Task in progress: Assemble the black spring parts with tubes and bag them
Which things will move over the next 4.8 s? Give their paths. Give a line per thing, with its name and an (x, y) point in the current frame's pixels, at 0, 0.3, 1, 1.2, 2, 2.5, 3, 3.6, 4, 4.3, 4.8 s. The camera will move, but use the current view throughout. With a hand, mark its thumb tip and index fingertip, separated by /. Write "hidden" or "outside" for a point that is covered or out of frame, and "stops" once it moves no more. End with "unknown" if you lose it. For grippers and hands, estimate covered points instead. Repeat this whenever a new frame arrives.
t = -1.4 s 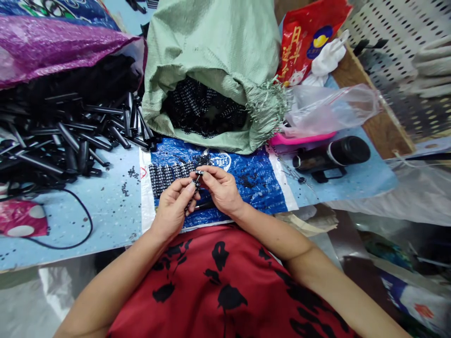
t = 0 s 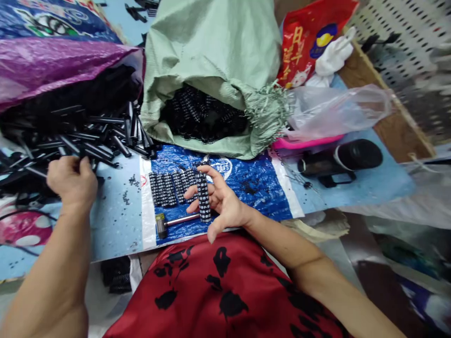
small mallet with metal shaft: (185, 220) (185, 220) (185, 220) (185, 220) (185, 220) (183, 225) (159, 210) (175, 235) (197, 219) stops
black spring part: (204, 195) (218, 202) (221, 198) (202, 193) (167, 233) (139, 239) (131, 226) (115, 244) hidden hidden hidden
black spring part: (192, 182) (192, 182) (192, 182) (192, 182) (192, 182) (192, 182) (192, 182) (192, 182) (192, 182) (201, 182) (209, 180)
black plastic tube: (76, 165) (100, 173) (172, 196) (189, 199) (162, 229) (138, 229) (133, 221) (117, 239) hidden hidden hidden
right hand: (211, 245)/(198, 171) (205, 182)/(199, 183) (219, 170)/(208, 178) (208, 172)/(196, 179) (173, 258)/(162, 220) (188, 234)/(186, 216) (166, 220)/(169, 212) (183, 236)/(181, 227) (197, 206)/(187, 164) (198, 198)/(190, 163) (207, 205)/(207, 158)

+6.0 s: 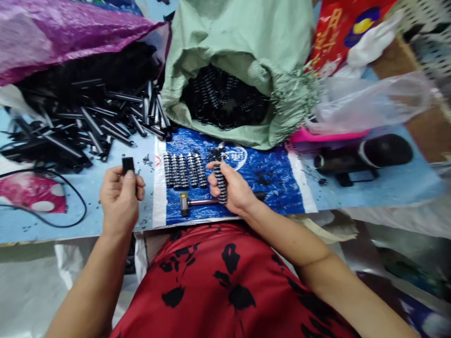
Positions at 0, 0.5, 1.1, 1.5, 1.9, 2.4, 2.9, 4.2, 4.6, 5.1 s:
small mallet with metal shaft: (207, 202) (207, 202) (207, 202) (214, 202) (174, 188) (189, 215) (209, 206) stops
black spring part: (220, 183) (201, 193) (195, 197) (146, 193) (144, 198) (138, 211) hidden hidden hidden hidden
black spring part: (201, 170) (201, 170) (201, 170) (201, 170) (201, 170) (201, 170) (203, 172) (219, 185) (219, 191) (193, 191)
black plastic tube: (129, 174) (189, 185) (190, 194) (148, 188) (145, 194) (139, 207) hidden hidden hidden hidden
black plastic tube: hidden hidden hidden hidden hidden hidden hidden (115, 189) (112, 179) (181, 187)
left hand: (144, 172)/(139, 174) (206, 189)/(198, 185) (193, 186)/(193, 183) (158, 190)/(154, 186) (160, 196)/(151, 194) (142, 218)/(129, 216) (158, 202)/(155, 201) (123, 196)/(107, 181) (122, 179)/(120, 177) (204, 191)/(196, 187)
right hand: (223, 162)/(209, 168) (201, 222)/(203, 167) (193, 220)/(190, 181) (218, 204)/(219, 198) (185, 193)/(190, 193) (200, 214)/(201, 207) (202, 162)/(207, 163) (215, 163)/(205, 174) (214, 170)/(204, 177) (196, 213)/(195, 161)

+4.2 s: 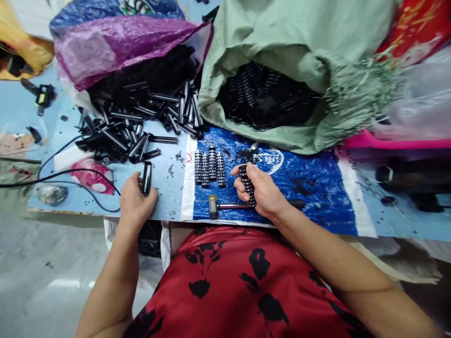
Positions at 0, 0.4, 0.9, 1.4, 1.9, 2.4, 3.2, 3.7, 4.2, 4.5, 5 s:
small mallet with metal shaft: (236, 207) (236, 207) (236, 207) (236, 207) (236, 207) (236, 207) (227, 187) (189, 206) (231, 198) stops
black spring part: (247, 186) (247, 193) (220, 189) (223, 209) (215, 203) (214, 196) (177, 191) (177, 192) hidden hidden hidden
black spring part: (221, 170) (221, 170) (221, 170) (221, 170) (221, 170) (221, 170) (221, 170) (221, 170) (221, 170) (221, 158) (235, 179)
black plastic tube: (147, 178) (145, 170) (208, 184) (203, 198) (204, 186) (211, 186) (179, 186) (178, 187) hidden hidden hidden
left hand: (153, 185)/(140, 171) (153, 170)/(152, 169) (231, 190)/(222, 185) (213, 199)/(209, 194) (202, 179)/(206, 182) (216, 191)/(212, 183) (184, 193)/(179, 186) (187, 193)/(174, 188) (166, 200)/(162, 197) (157, 166)/(154, 164) (159, 166)/(151, 169)
right hand: (246, 163)/(232, 173) (244, 169)/(231, 176) (223, 212)/(224, 159) (220, 238)/(228, 184) (211, 229)/(217, 182) (212, 217)/(215, 178) (235, 195)/(231, 188) (199, 209)/(202, 203) (224, 173)/(230, 173) (224, 164)/(229, 162) (242, 157)/(219, 173)

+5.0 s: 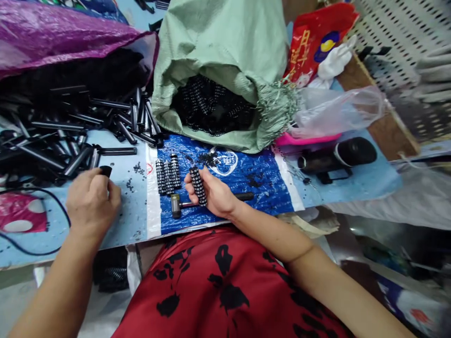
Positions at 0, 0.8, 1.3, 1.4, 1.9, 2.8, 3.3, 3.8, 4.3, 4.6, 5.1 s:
small mallet with metal shaft: (197, 204) (197, 204) (197, 204) (197, 204) (202, 206) (180, 223) (201, 208) stops
black spring part: (199, 187) (189, 198) (185, 206) (184, 206) (140, 206) (129, 221) hidden hidden hidden hidden hidden
black spring part: (175, 172) (175, 172) (175, 172) (175, 172) (175, 172) (175, 172) (175, 172) (190, 180) (207, 185) (208, 188) (186, 196)
black plastic tube: (104, 175) (177, 193) (180, 198) (180, 199) (143, 199) (132, 214) hidden hidden hidden hidden hidden
black plastic tube: (94, 160) (94, 160) (94, 160) (94, 160) (94, 160) (94, 160) (94, 160) (93, 158) (114, 192) (147, 198) (170, 200)
left hand: (117, 184)/(105, 190) (197, 193)/(190, 191) (179, 192)/(184, 190) (181, 193)/(184, 189) (153, 203)/(148, 197) (136, 225)/(122, 223) (139, 216)/(136, 218) (108, 167)/(100, 172) (111, 187)/(104, 185) (152, 183)/(148, 182) (191, 199)/(184, 197)
right hand: (203, 165)/(185, 182) (193, 211)/(190, 162) (185, 231)/(190, 189) (185, 228)/(187, 191) (205, 210)/(205, 197) (189, 222)/(190, 214) (177, 195)/(171, 150) (188, 205)/(193, 155) (209, 168)/(190, 173) (208, 168)/(189, 174) (187, 228)/(185, 168)

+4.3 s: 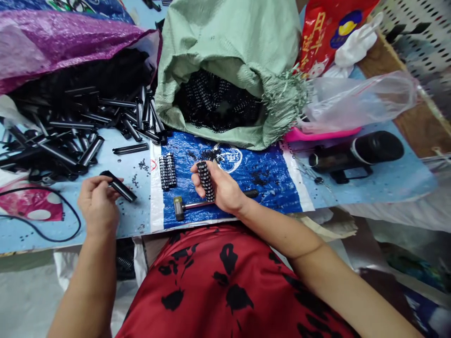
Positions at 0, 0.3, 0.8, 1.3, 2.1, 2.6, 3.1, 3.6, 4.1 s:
small mallet with metal shaft: (202, 204) (202, 204) (202, 204) (202, 204) (188, 192) (152, 218) (205, 199) stops
black spring part: (206, 181) (207, 184) (185, 192) (179, 202) (143, 203) (144, 205) hidden hidden hidden
black spring part: (171, 171) (171, 171) (171, 171) (171, 171) (171, 171) (171, 171) (171, 171) (185, 164) (211, 175)
black plastic tube: (119, 187) (147, 193) (168, 195) (170, 200) (142, 199) (142, 200) hidden hidden hidden
black plastic tube: (131, 148) (131, 148) (131, 148) (131, 148) (131, 148) (131, 148) (131, 148) (133, 152) (126, 178)
left hand: (116, 182)/(110, 180) (152, 179)/(149, 177) (190, 195)/(183, 193) (172, 189)/(176, 185) (151, 203)/(145, 198) (155, 202)/(141, 199) unknown
right hand: (207, 164)/(190, 170) (205, 164)/(189, 171) (185, 223)/(183, 164) (179, 228)/(176, 186) (191, 198)/(186, 191) (156, 221)/(160, 212) (186, 198)/(186, 169) (181, 189)/(184, 142) (217, 187)/(197, 155)

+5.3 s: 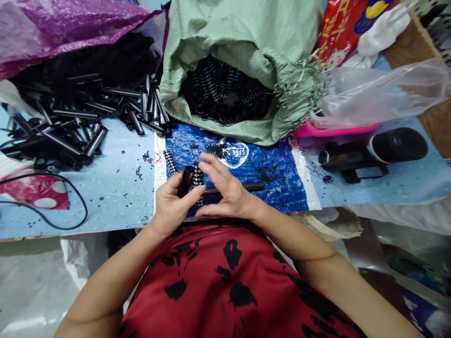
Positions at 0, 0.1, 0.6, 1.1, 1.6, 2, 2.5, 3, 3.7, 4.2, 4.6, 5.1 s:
small mallet with metal shaft: (213, 192) (213, 192) (213, 192) (196, 184) (165, 211) (215, 188) stops
black spring part: (198, 185) (195, 188) (182, 199) (142, 201) (140, 202) hidden hidden hidden hidden hidden hidden hidden
black spring part: (171, 162) (171, 162) (171, 162) (171, 162) (171, 162) (171, 162) (162, 164) (162, 156) (197, 167) (184, 187) (179, 196) (169, 185)
black plastic tube: (186, 182) (184, 183) (179, 194) (145, 195) (142, 195) hidden hidden hidden hidden hidden hidden hidden
black plastic tube: (95, 141) (95, 141) (95, 141) (95, 141) (95, 141) (95, 141) (94, 142) (90, 164) (172, 178) (166, 182) (173, 191) (171, 180)
left hand: (204, 185)/(195, 182) (193, 182)/(191, 186) (182, 188)/(183, 181) (150, 201)/(143, 195) (152, 200)/(142, 196) (119, 248)/(118, 235) (98, 151)/(95, 150) (108, 167)/(102, 167) (194, 175)/(181, 168) (169, 174)/(180, 179) (175, 182)/(178, 179) (178, 183)/(175, 179)
right hand: (197, 215)/(201, 158) (195, 214)/(197, 167) (181, 220)/(178, 181) (198, 196)/(192, 189) (160, 220)/(162, 212) (207, 196)/(206, 186) (160, 156)/(165, 155) (155, 161)/(162, 160) (201, 144)/(185, 156) (186, 214)/(185, 165) (180, 221)/(176, 183) (217, 190)/(219, 186)

